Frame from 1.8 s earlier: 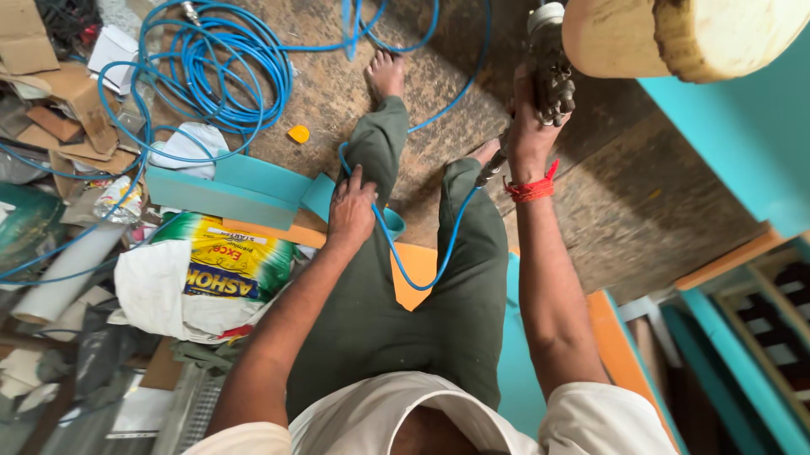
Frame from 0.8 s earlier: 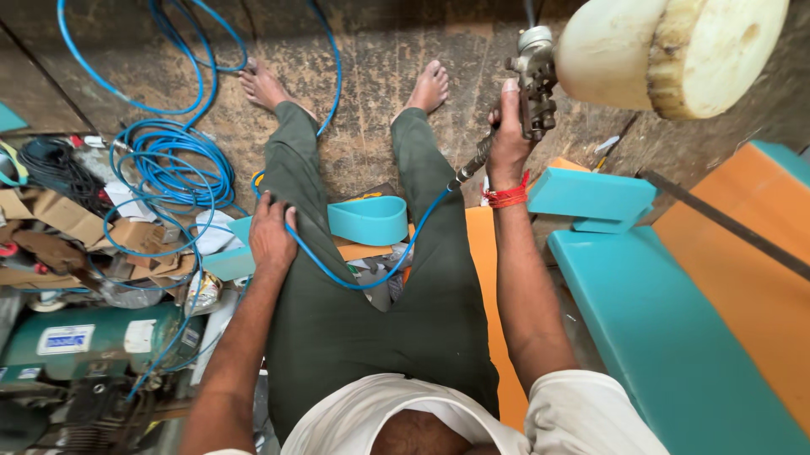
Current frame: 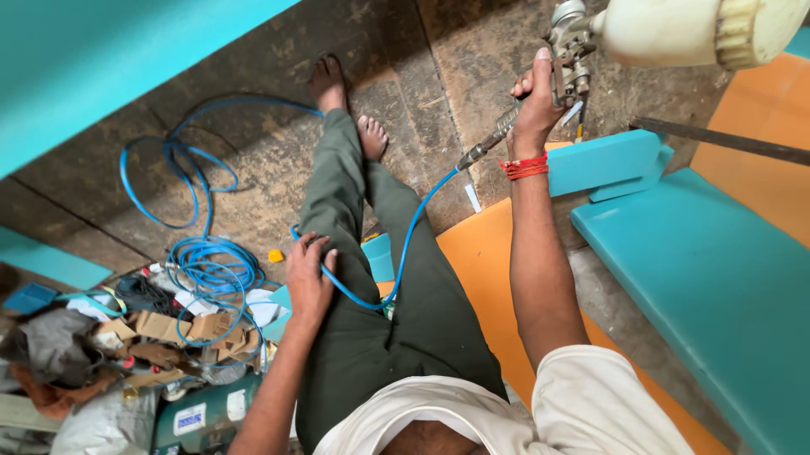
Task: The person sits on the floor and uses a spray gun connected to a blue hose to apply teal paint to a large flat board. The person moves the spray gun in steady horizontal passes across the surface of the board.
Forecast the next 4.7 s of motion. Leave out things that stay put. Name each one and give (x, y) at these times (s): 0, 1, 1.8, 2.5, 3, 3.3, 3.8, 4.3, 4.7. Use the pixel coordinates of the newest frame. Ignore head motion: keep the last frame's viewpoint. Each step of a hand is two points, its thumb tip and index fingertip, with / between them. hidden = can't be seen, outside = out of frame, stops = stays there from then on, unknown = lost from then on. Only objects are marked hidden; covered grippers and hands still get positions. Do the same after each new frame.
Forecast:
spray gun with cream cup: (626, 35) outside outside outside (654, 24) (657, 89) (620, 113) (544, 87) (458, 16)
blue air hose: (339, 284) (400, 221) (402, 198) (394, 206) (384, 229) (389, 244) (390, 281) (368, 282) (356, 271)
left hand: (331, 252)/(322, 237) (389, 196)/(379, 195) (394, 199)/(385, 196) (385, 207)/(379, 200) (365, 220)/(366, 208) (365, 229)/(362, 210) (365, 268)/(341, 251) (348, 270)/(339, 257) (338, 264)/(331, 254)
right hand: (545, 55)/(534, 76) outside/(648, 5) outside outside (559, 55)/(546, 78) (560, 100)/(547, 119) (537, 138)/(527, 152) (464, 116)/(458, 133) (389, 66)/(387, 81)

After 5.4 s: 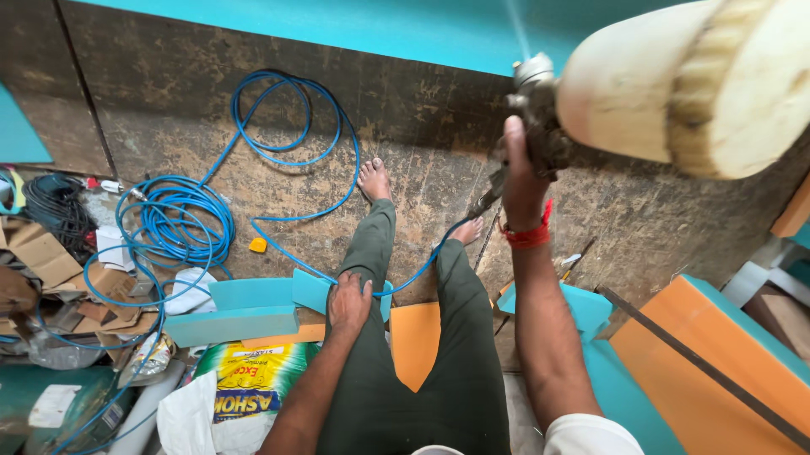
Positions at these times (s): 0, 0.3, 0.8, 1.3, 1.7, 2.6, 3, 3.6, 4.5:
spray gun with cream cup: (607, 99) (625, 155) (560, 224) (553, 221) (527, 92) outside outside outside outside
blue air hose: (377, 293) (378, 298) (390, 308) (407, 315) (394, 300) (375, 274) (369, 236) (304, 249) (228, 255)
left hand: (369, 283)/(358, 275) (371, 287)/(361, 277) (377, 296)/(368, 285) (393, 305)/(382, 295) (386, 301)/(375, 291) (368, 273)/(357, 266) (358, 234)/(347, 228) (307, 251)/(288, 241) (211, 249)/(211, 243)
right hand: (518, 124)/(514, 125) (535, 158)/(526, 166) (486, 227)/(481, 235) (481, 238)/(478, 250) (447, 130)/(448, 142) (319, 34)/(330, 44) outside outside outside

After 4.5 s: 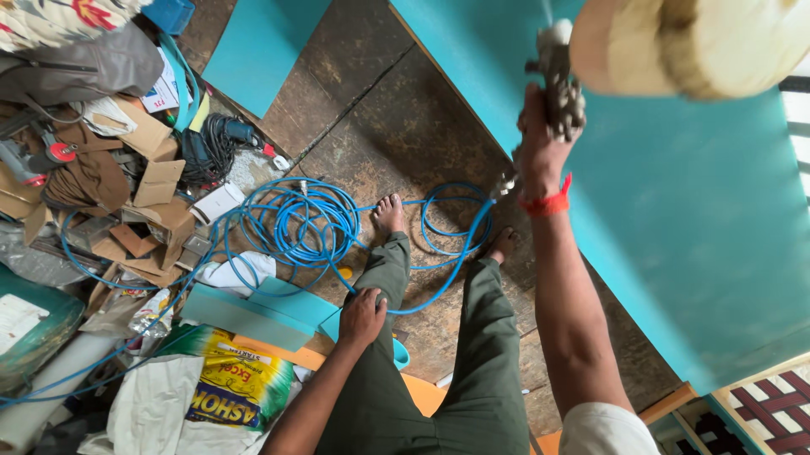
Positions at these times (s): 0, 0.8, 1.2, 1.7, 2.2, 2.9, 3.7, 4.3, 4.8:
spray gun with cream cup: (620, 51) (616, 84) (580, 61) (619, 207) (637, 305) (603, 389) outside outside outside
blue air hose: (395, 312) (386, 317) (394, 312) (402, 338) (406, 353) (407, 395) (415, 398) (443, 405) (451, 409)
large teal foam sheet: (658, 177) (658, 177) (658, 177) (658, 177) (658, 177) (658, 177) (658, 177) (615, 205) (570, 234)
left hand: (385, 300)/(378, 290) (378, 308)/(371, 299) (383, 308)/(374, 301) (394, 321)/(385, 315) (394, 333)/(387, 325) (403, 367)/(403, 358) (425, 277)/(417, 269) unknown
right hand: (538, 84)/(545, 94) (534, 105)/(538, 114) (505, 82)/(512, 94) (539, 215)/(543, 219) (564, 292)/(565, 293) (547, 369)/(537, 375) (554, 435)/(550, 413) (519, 429)/(506, 409) (525, 437)/(521, 421)

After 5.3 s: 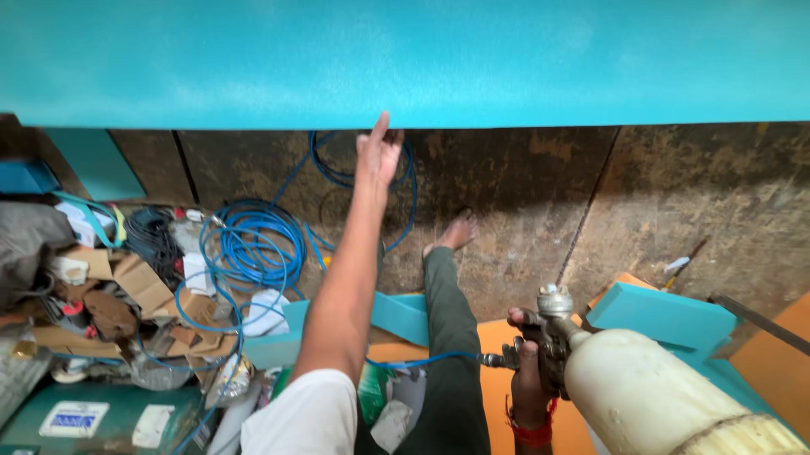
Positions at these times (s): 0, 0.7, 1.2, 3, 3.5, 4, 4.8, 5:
spray gun with cream cup: (614, 379) (620, 426) outside hidden hidden outside outside outside
blue air hose: (392, 365) (425, 369) (401, 315) (760, 250) (752, 239) (753, 244) (760, 241) (759, 238)
large teal foam sheet: (392, 61) (432, 42) (514, 78) stops
left hand: (380, 118)/(381, 115) (427, 117)/(420, 107) (477, 361)/(481, 340) (758, 256)/(752, 251) (755, 246)/(742, 241) (751, 251)/(740, 239) (755, 241)/(740, 231) (755, 238)/(739, 228)
right hand: (526, 337)/(528, 315) (547, 361)/(541, 338) (767, 356)/(753, 330) unknown

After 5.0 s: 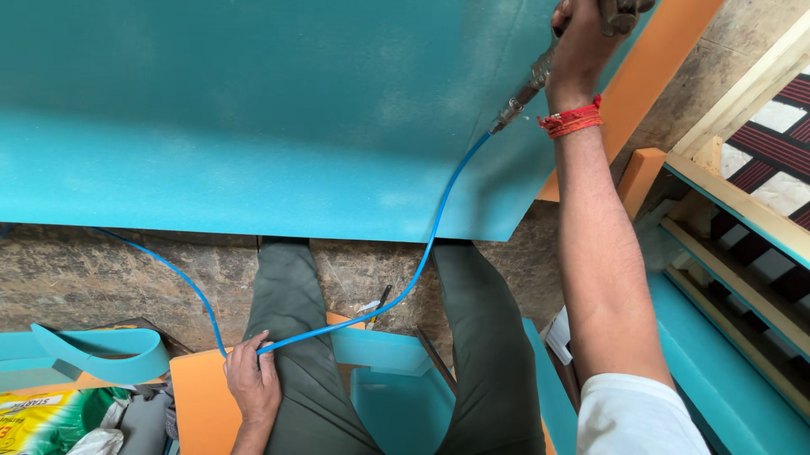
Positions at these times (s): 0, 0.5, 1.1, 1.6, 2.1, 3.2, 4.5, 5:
spray gun with cream cup: (611, 18) outside outside outside outside hidden hidden hidden
blue air hose: (278, 344) (234, 352) (141, 340) (110, 371) outside outside outside outside
left hand: (269, 345)/(265, 333) (226, 346)/(224, 335) (135, 334)/(134, 325) (99, 373)/(93, 361) outside outside outside outside
right hand: outside/(583, 12) outside outside outside outside unknown

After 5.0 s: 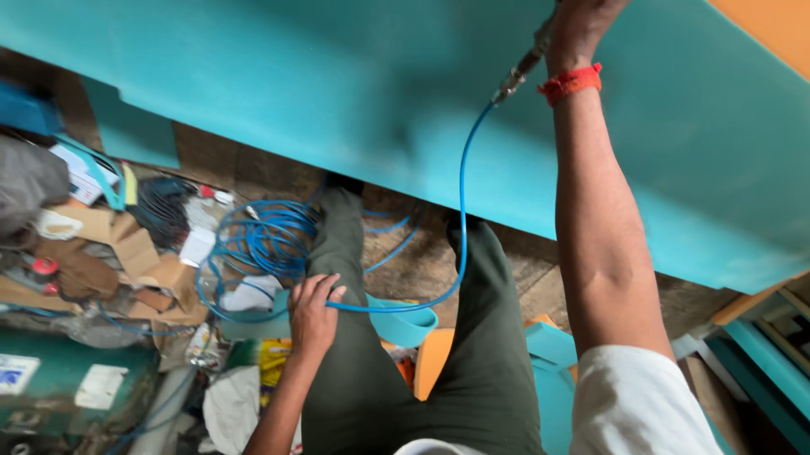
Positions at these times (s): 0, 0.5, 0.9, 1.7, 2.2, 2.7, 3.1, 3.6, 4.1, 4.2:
spray gun with cream cup: hidden hidden outside outside outside outside (503, 148) (497, 247) (725, 335) (737, 351)
blue air hose: (352, 308) (325, 271) (313, 264) (297, 256) (306, 259) (309, 262) (326, 270) (350, 314) (417, 364) (434, 371)
left hand: (344, 294)/(338, 278) (314, 262)/(313, 252) (301, 254)/(299, 246) (285, 250)/(284, 242) (291, 255)/(292, 247) (295, 258)/(295, 250) (303, 262)/(306, 249) (341, 278)/(334, 266) (413, 343)/(404, 335) (430, 346)/(419, 337)

